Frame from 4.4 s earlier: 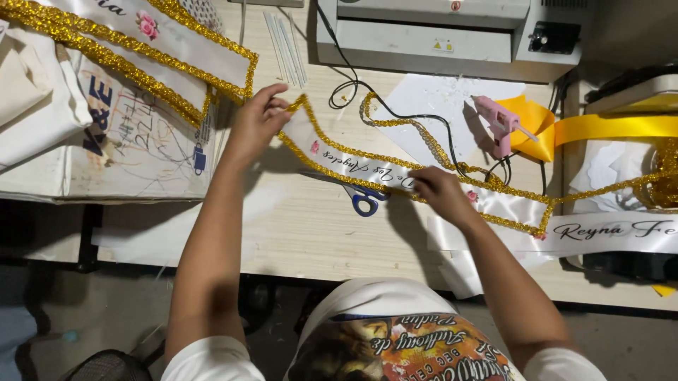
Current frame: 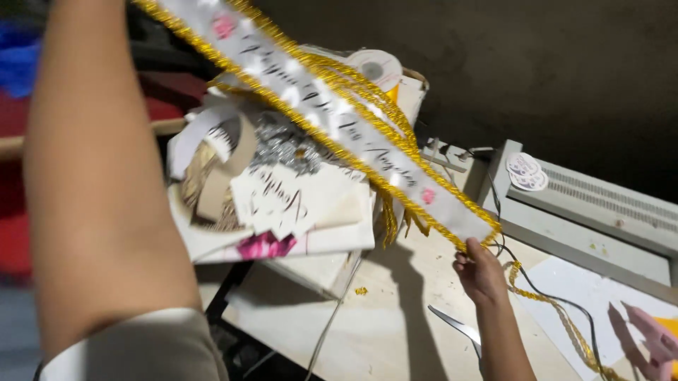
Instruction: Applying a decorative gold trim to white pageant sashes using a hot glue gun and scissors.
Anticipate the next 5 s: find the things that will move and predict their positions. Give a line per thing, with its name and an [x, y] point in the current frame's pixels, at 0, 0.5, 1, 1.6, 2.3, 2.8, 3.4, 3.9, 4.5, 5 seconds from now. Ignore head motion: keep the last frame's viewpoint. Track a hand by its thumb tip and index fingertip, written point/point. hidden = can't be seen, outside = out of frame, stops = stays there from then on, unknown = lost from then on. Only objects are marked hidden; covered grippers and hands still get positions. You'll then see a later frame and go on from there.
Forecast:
gold-trimmed white sash reading Reyna De Los Angeles: [318, 111] [287, 82] [595, 285] stops
long gold glitter trim: [567, 323] [567, 323] [567, 323] [567, 323] [567, 323] [567, 323] outside outside outside outside
right hand: [472, 240]/[469, 244] [447, 221]/[445, 230] [454, 238]/[449, 234] [530, 349]/[527, 339] outside outside outside outside outside outside

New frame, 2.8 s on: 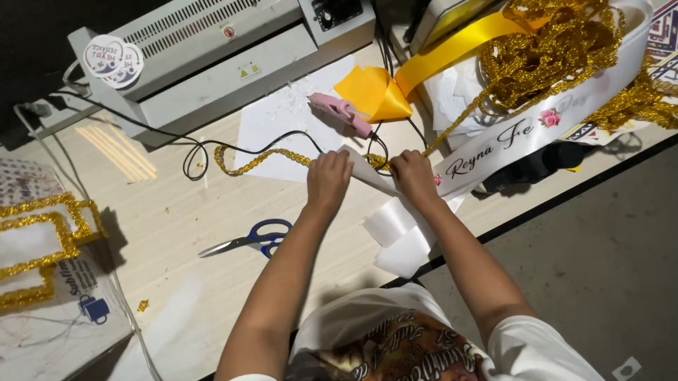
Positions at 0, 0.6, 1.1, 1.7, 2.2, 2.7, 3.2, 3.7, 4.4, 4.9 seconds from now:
white satin sash reading Reyna Fe: [487, 153] [472, 148] [497, 128] [478, 144] [470, 145] [435, 150] [341, 195] [275, 197] [267, 195] [267, 195]
long gold glitter trim: [291, 157] [432, 187] [427, 155] [583, 111] [486, 159] stops
blue-handled scissors: [252, 239] [252, 239] [252, 239] [252, 239] [252, 239] [252, 239] [252, 239] [252, 239] [254, 236] [293, 238]
left hand: [351, 163]/[345, 155] [412, 194]/[413, 176] [441, 186]/[433, 178] [399, 221]/[400, 212] [360, 202]/[360, 199] [332, 210]/[327, 205] [220, 244]/[220, 243] [152, 241]/[144, 244] [247, 236]/[244, 227] [276, 247]/[271, 236]
right hand: [391, 170]/[392, 163] [460, 198]/[456, 188] [459, 177]/[443, 152] [652, 74]/[674, 63] [421, 184]/[416, 170] [333, 186]/[336, 177] [370, 152]/[377, 152] [353, 135]/[361, 134] [285, 227]/[276, 216] [325, 237]/[310, 222]

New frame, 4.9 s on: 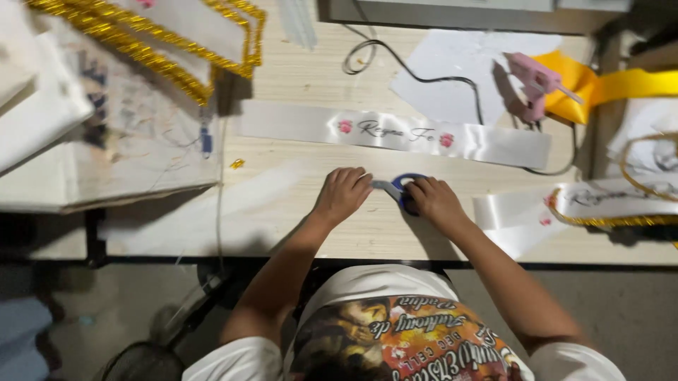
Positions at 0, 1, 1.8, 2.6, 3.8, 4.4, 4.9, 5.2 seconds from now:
white satin sash reading Reyna Fe: [395, 133] [414, 145] [431, 143] [433, 144] [433, 144] [441, 146] stops
long gold glitter trim: [609, 222] [609, 222] [659, 220] [475, 205] [398, 180] [419, 187] [417, 192] [409, 192]
blue-handled scissors: [394, 188] [422, 211] stops
pink hot glue gun: [534, 79] [534, 79] [534, 79] [534, 79] [534, 79] [532, 75] [546, 61] outside
left hand: [367, 187]/[369, 173] [393, 185]/[388, 163] [395, 173]/[394, 157] [471, 206]/[476, 198] [279, 165]/[280, 162] [313, 171]/[311, 167] [315, 167]/[313, 161] [323, 166]/[318, 162]
right hand: [415, 203]/[410, 182] [523, 160]/[523, 157] [578, 205]/[581, 188] [498, 214]/[500, 208] [527, 198]/[529, 187] [521, 96]/[533, 92] [542, 81]/[551, 76] [631, 35]/[642, 13]

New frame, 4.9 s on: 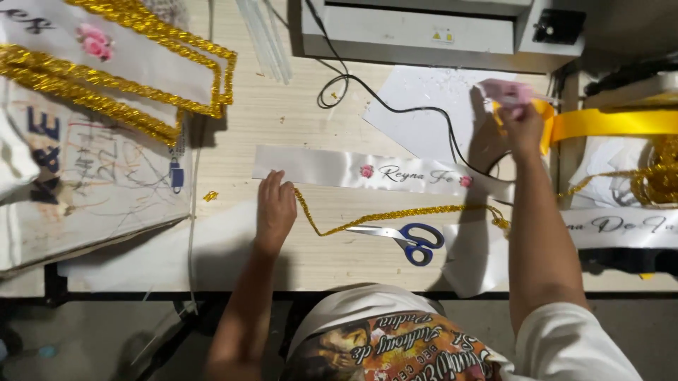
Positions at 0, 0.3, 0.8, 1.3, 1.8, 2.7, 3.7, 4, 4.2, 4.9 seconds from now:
white satin sash reading Reyna Fe: [415, 176] [415, 175] [424, 175] [422, 175] [422, 175] [426, 169] [423, 171] [423, 170] stops
long gold glitter trim: [392, 215] [383, 216] [353, 213] [323, 199] [332, 194] [334, 189] stops
pink hot glue gun: [509, 95] [586, 37] [297, 131] [304, 143] [294, 141] [265, 141] [261, 145] [259, 145] [260, 145] [274, 146]
left hand: [291, 190]/[289, 184] [299, 188]/[295, 184] [301, 185]/[296, 177] [249, 193]/[244, 191] [275, 189]/[268, 192] [266, 153]/[267, 145] stops
right hand: [506, 111]/[514, 106] [580, 78]/[589, 60] [324, 145]/[320, 138] [330, 151]/[325, 145] [322, 148]/[319, 147] [298, 142]/[300, 140] [291, 149]/[300, 144] [289, 149]/[299, 142] [290, 148]/[301, 144] [304, 149]/[314, 148]

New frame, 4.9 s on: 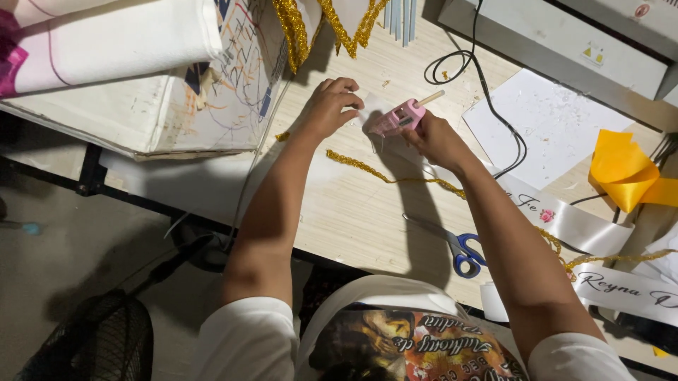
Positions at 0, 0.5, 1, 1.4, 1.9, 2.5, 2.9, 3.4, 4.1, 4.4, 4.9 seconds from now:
white satin sash reading Reyna Fe: [513, 194] [515, 197] [517, 201] [517, 202] [518, 204] [513, 206] [500, 183] stops
long gold glitter trim: [413, 180] [413, 180] [413, 180] [413, 180] [413, 180] [413, 180] [413, 180] [458, 185] [461, 190] [439, 180] [393, 152]
pink hot glue gun: [400, 119] [414, 128] [426, 136] [437, 144] [445, 150] [455, 176] [583, 180] [586, 156] [594, 142] [597, 132] [597, 132]
left hand: [357, 116]/[361, 108] [359, 117]/[360, 110] [360, 117]/[361, 108] [361, 117]/[362, 108] [361, 117]/[362, 109] [360, 117]/[362, 107] [360, 108]/[358, 96] [369, 153]/[368, 139] [364, 167]/[363, 159] [380, 164]/[376, 157] [346, 131]/[347, 128]
right hand: [403, 130]/[409, 133] [418, 139]/[423, 142] [430, 148]/[433, 149] [439, 156]/[446, 162] [446, 162]/[454, 165] [455, 189]/[463, 188] [560, 187]/[559, 185] [558, 174]/[570, 168] [577, 170]/[584, 170] [447, 178]/[456, 157] [408, 153]/[401, 160]

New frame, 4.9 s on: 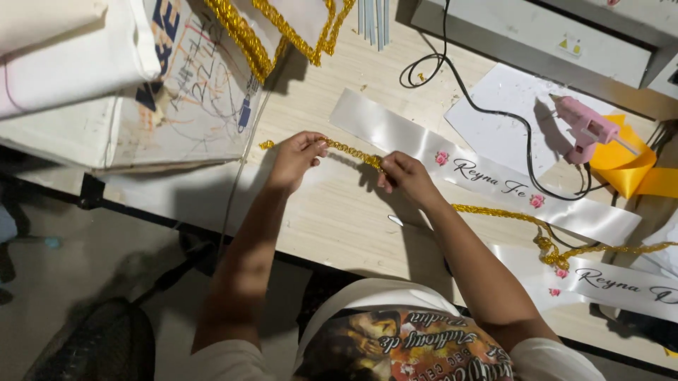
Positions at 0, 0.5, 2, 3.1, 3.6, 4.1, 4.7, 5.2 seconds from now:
long gold glitter trim: [373, 161] [384, 157] [388, 152] [383, 147] [389, 149] [400, 156] [417, 162] [418, 162]
left hand: [324, 144]/[326, 141] [329, 130]/[321, 126] [354, 152]/[350, 133] [356, 146]/[355, 132] [357, 147]/[357, 134] [357, 151]/[363, 137] stops
right hand: [386, 161]/[380, 168] [394, 163]/[397, 159] [397, 157]/[402, 154] [399, 159]/[397, 150] [405, 167]/[400, 155] [417, 173]/[414, 159] [386, 181]/[386, 161] [390, 182]/[388, 159]

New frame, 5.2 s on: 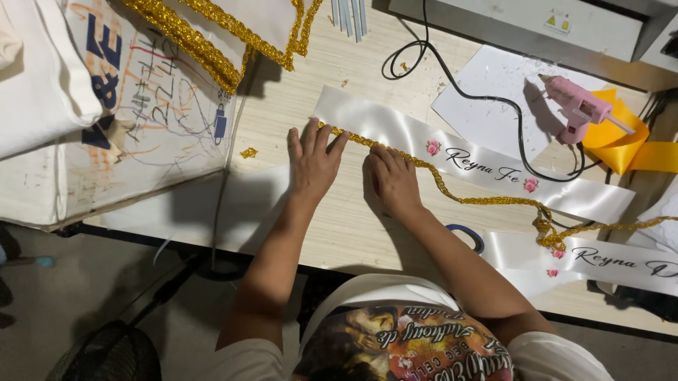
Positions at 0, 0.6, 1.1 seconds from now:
long gold glitter trim: [403, 156] [376, 150] [375, 149]
right hand: [377, 176]/[372, 154] [383, 153]/[388, 148] [384, 150]/[388, 145]

